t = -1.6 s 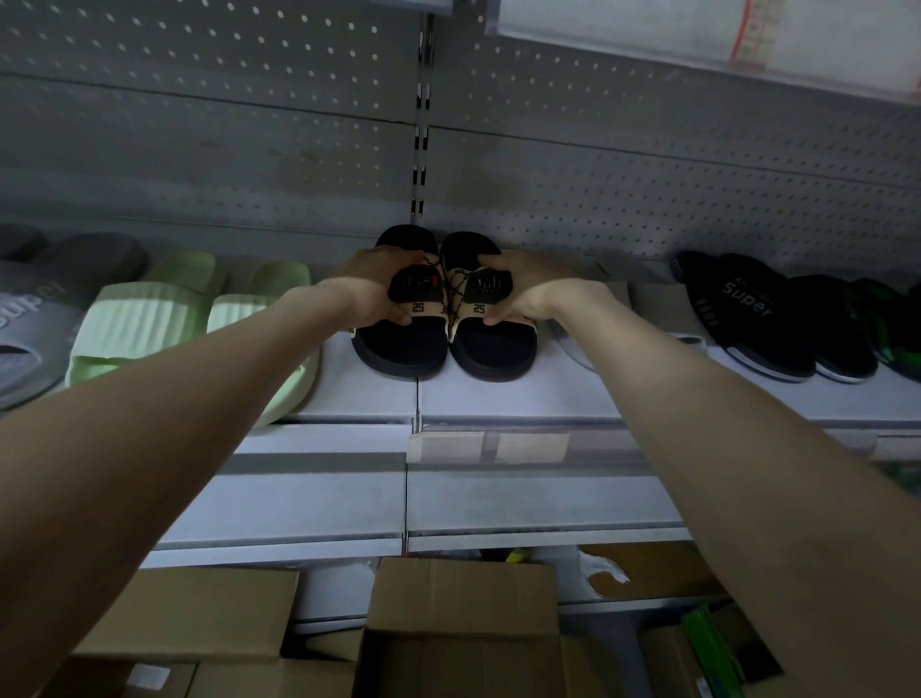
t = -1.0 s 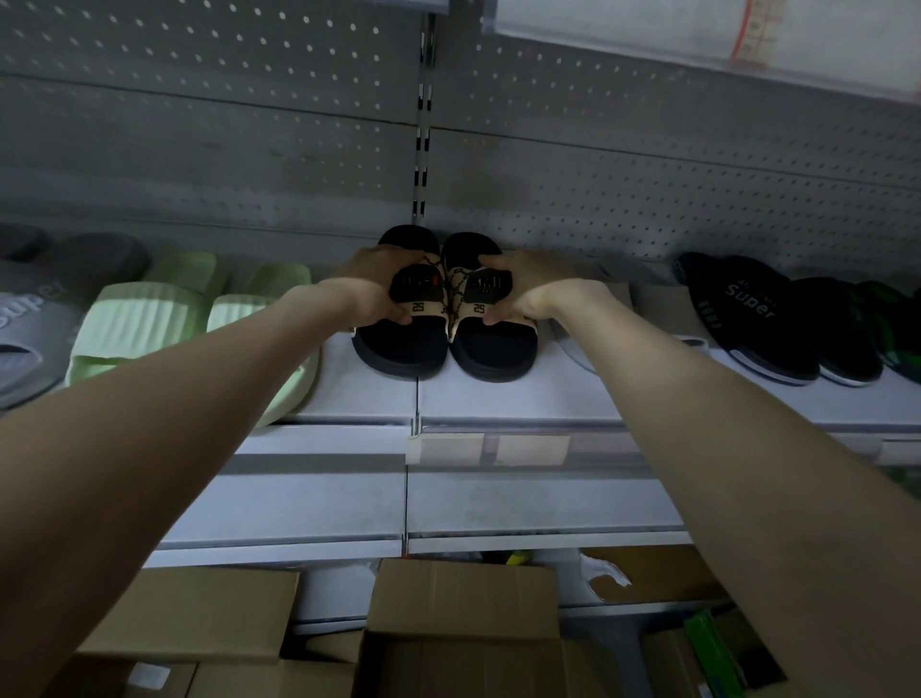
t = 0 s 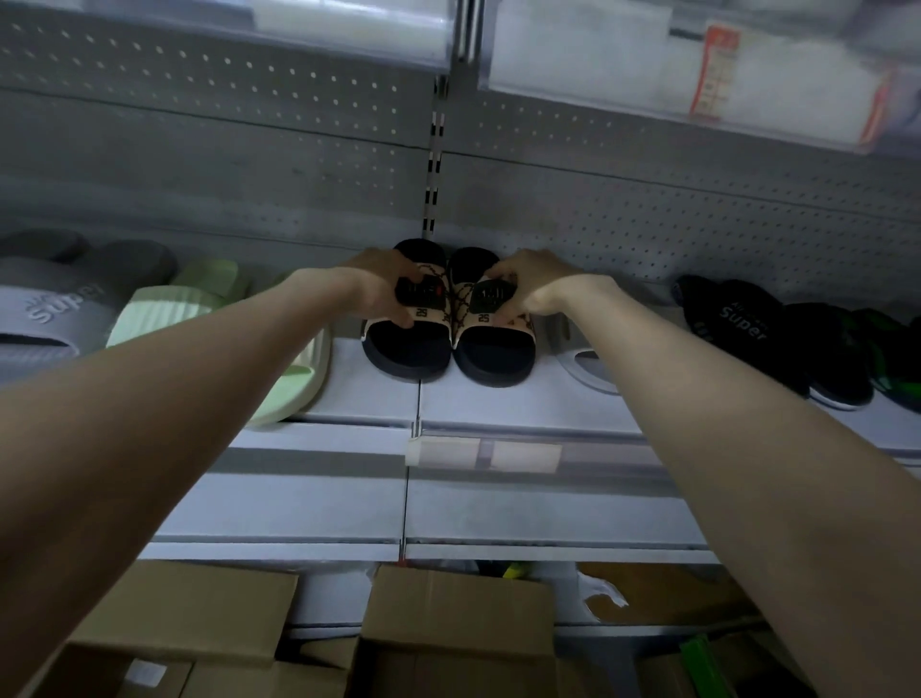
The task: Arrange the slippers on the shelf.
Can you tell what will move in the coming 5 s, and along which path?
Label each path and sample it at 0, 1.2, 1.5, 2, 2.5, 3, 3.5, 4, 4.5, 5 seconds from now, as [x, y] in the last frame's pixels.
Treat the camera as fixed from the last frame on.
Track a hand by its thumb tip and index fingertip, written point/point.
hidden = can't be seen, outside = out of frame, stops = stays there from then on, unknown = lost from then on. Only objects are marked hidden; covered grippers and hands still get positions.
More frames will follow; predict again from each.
light green slipper: [173, 309] [173, 309] [172, 339] [187, 326] [201, 315] [208, 307] [210, 304] stops
light green slipper: [288, 363] [288, 363] [275, 349] [282, 332] [288, 318] [292, 310] stops
left hand: [412, 319]/[419, 265] [126, 356]/[163, 271] [134, 362]/[174, 286] [150, 347]/[189, 281] [168, 331]/[202, 267] [175, 324]/[211, 263] [178, 322]/[211, 262] [179, 320]/[212, 260] stops
right hand: [492, 321]/[487, 268] [224, 371]/[257, 288] [238, 378]/[254, 296] [235, 364]/[277, 299] [252, 345]/[269, 275] [259, 335]/[273, 267] [220, 344]/[297, 287] [233, 342]/[283, 270] [263, 326]/[273, 257] [264, 325]/[274, 257]

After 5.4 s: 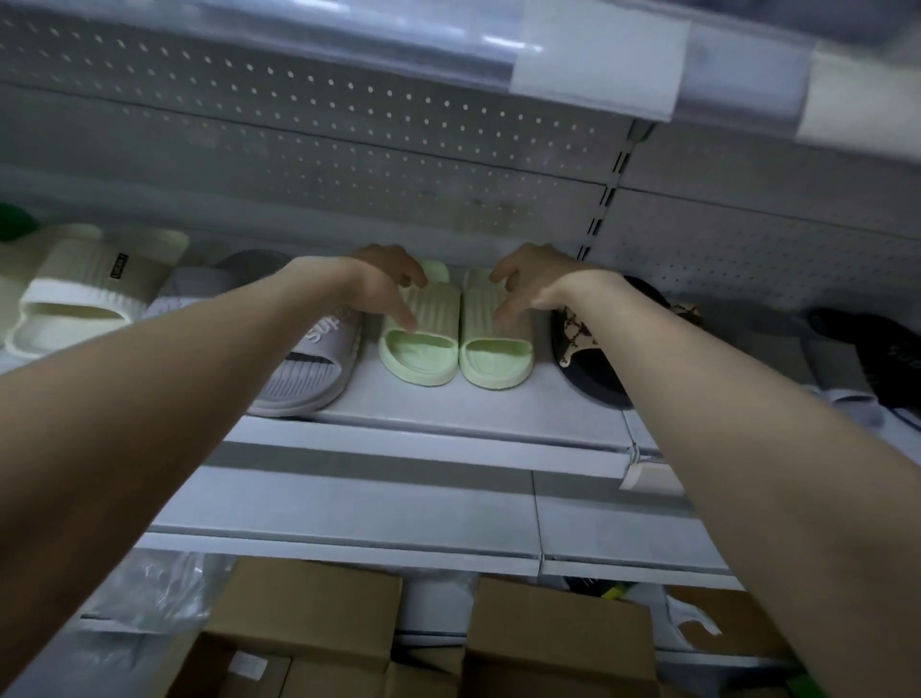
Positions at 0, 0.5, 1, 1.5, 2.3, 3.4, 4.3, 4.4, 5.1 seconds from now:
gray slipper with lettering: [194, 291] [194, 291] [194, 291] [201, 319] [235, 306] [239, 297] [238, 297] [233, 296] [244, 301]
gray slipper with lettering: [315, 340] [315, 340] [315, 340] [305, 333] [320, 314] [313, 303] [305, 302] [298, 302] [254, 296]
left hand: [416, 324]/[426, 280] [281, 298]/[293, 244] [137, 347]/[170, 275] [182, 331]/[221, 269] [217, 311]/[250, 254] [212, 300]/[246, 245] [200, 299]/[225, 249] [179, 300]/[206, 250] outside
right hand: [491, 322]/[488, 272] [380, 297]/[396, 254] [253, 355]/[285, 290] [278, 351]/[307, 278] [299, 328]/[313, 260] [293, 319]/[306, 251] [292, 315]/[307, 250] [277, 303]/[295, 245] [7, 280]/[83, 237]

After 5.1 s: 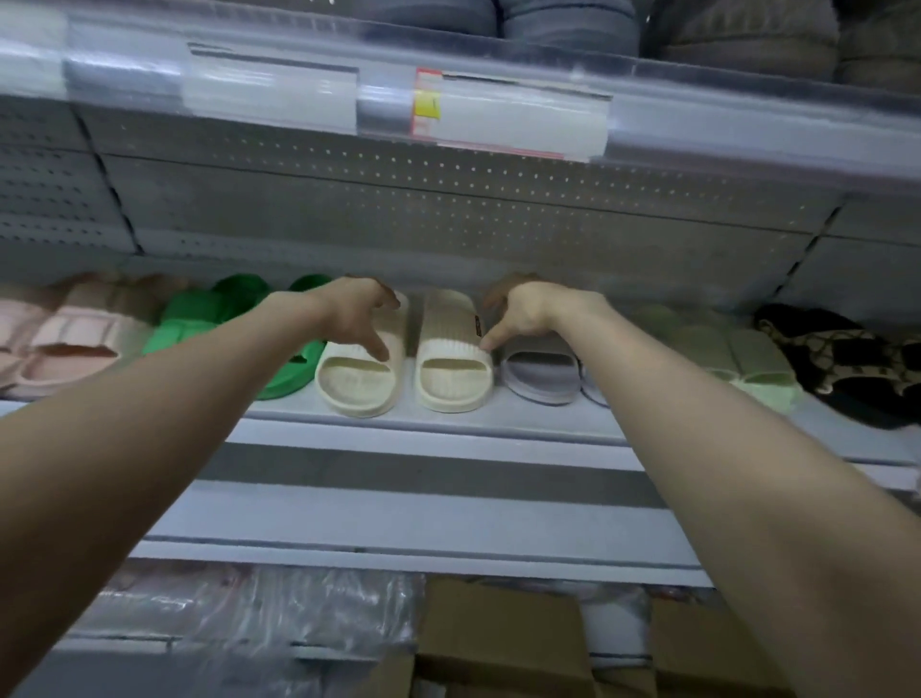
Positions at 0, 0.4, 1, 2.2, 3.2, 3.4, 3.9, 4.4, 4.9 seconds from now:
cream slipper with black label: [452, 350] [449, 350] [441, 341] stops
cream slipper with black label: [364, 353] [363, 350] [367, 337] [372, 328] stops
left hand: [390, 358]/[397, 299] [367, 357]/[386, 293] [373, 346]/[388, 283] [377, 336]/[392, 276] [359, 305]/[370, 257] [333, 301]/[343, 253] [219, 307]/[239, 254] [247, 324]/[277, 271] [281, 346]/[314, 284]
right hand: [477, 344]/[486, 306] [438, 365]/[468, 335] [429, 350]/[439, 301] [437, 334]/[433, 280] [424, 312]/[427, 273] [397, 305]/[407, 267] [294, 309]/[326, 272] [331, 323]/[350, 282] [349, 350]/[393, 306]

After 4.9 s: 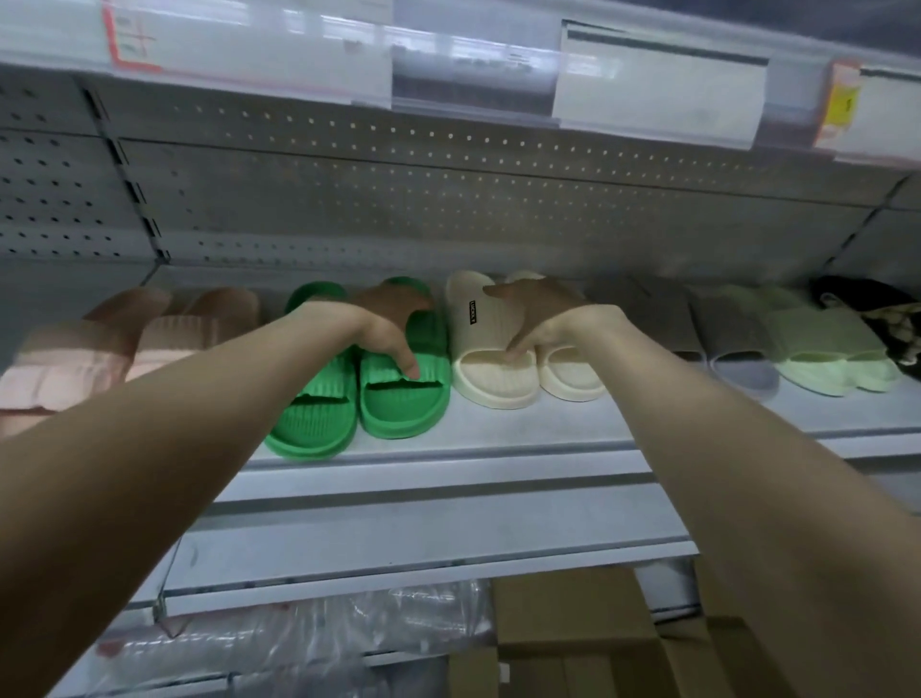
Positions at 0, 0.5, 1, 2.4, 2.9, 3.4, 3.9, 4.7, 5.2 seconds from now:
bright green slipper: [404, 358] [403, 358] [403, 357] [386, 338] [386, 335] [385, 335] [386, 334] [382, 332] [376, 316]
bright green slipper: [314, 379] [314, 379] [311, 370] [305, 343] stops
left hand: [426, 375]/[433, 297] [415, 375]/[424, 293] [313, 400]/[330, 302] [302, 364]/[327, 277] [304, 358]/[327, 273] [306, 357]/[327, 275] [305, 356]/[326, 274] [305, 350]/[321, 275] [195, 321]/[209, 255]
right hand: [493, 371]/[501, 310] [505, 361]/[483, 281] [405, 384]/[419, 321] [387, 358]/[371, 283] [390, 351]/[370, 279] [388, 352]/[370, 279] [388, 353]/[369, 280] [389, 347]/[372, 275] [304, 314]/[310, 259]

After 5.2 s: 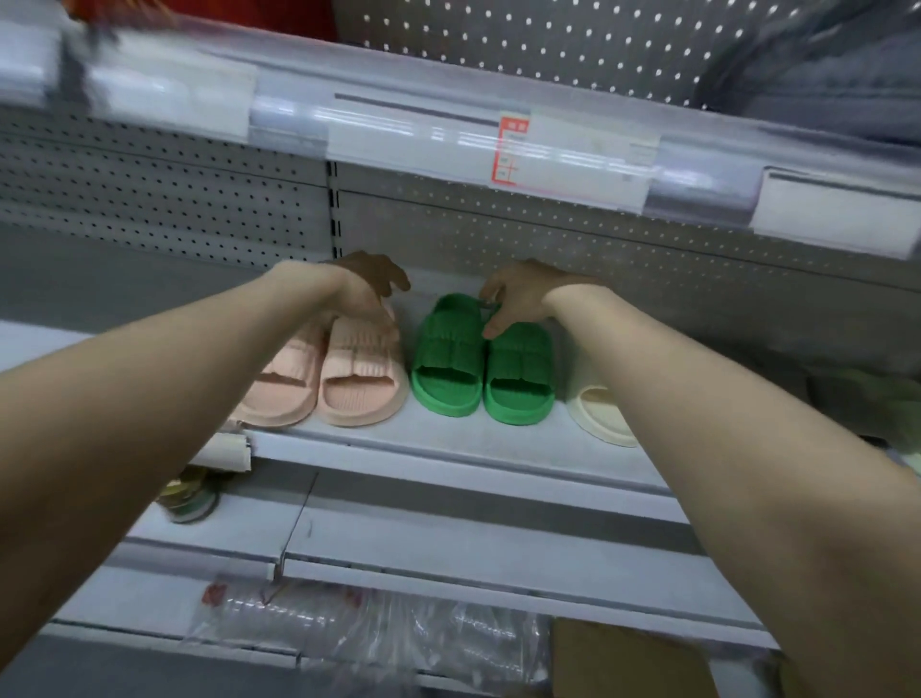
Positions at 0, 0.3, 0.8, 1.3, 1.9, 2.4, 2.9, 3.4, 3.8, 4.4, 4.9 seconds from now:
pink slipper: [363, 364] [363, 364] [363, 362] [360, 348] [364, 339] stops
pink slipper: [282, 371] [282, 371] [280, 357] [289, 342] [296, 333] [297, 329] [295, 329] [292, 331] [295, 314] stops
left hand: [401, 331]/[411, 283] [317, 352]/[331, 304] [281, 368]/[315, 302] [289, 351]/[320, 293] [306, 347]/[336, 294] [304, 345]/[337, 292] [301, 341]/[336, 292] [307, 341]/[336, 289] [307, 332]/[338, 287] [431, 365]/[456, 311] [450, 368]/[471, 307]
right hand: [481, 337]/[482, 295] [389, 356]/[409, 301] [358, 366]/[388, 342] [346, 358]/[354, 298] [349, 338]/[357, 290] [343, 336]/[353, 289] [345, 343]/[350, 284] [342, 343]/[347, 283] [360, 330]/[368, 285] [499, 376]/[506, 320] [513, 377]/[512, 316]

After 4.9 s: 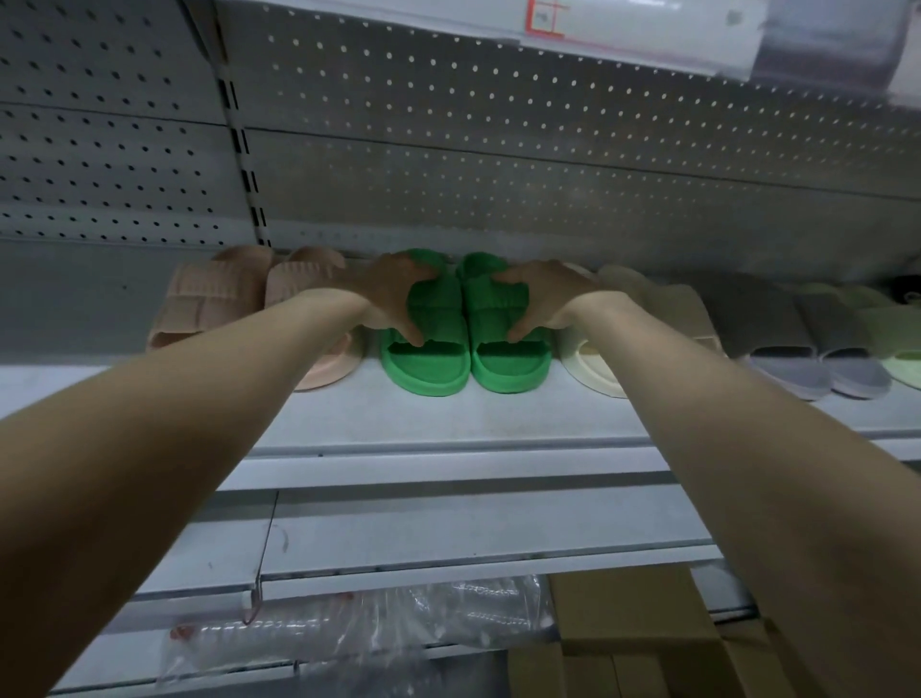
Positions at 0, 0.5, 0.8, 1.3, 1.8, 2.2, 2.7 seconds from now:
bright green slipper: [426, 322] [427, 319] [429, 320] [448, 302] stops
left hand: [432, 340]/[443, 263] [432, 338]/[442, 262] [447, 337]/[449, 271] [586, 337]/[581, 275] [626, 344]/[624, 273] [625, 342]/[620, 273] [636, 335]/[633, 269]
right hand: [506, 340]/[491, 269] [506, 338]/[489, 268] [518, 331]/[502, 273] [655, 321]/[640, 272] [674, 355]/[649, 291] [675, 336]/[657, 269] [690, 333]/[672, 275]

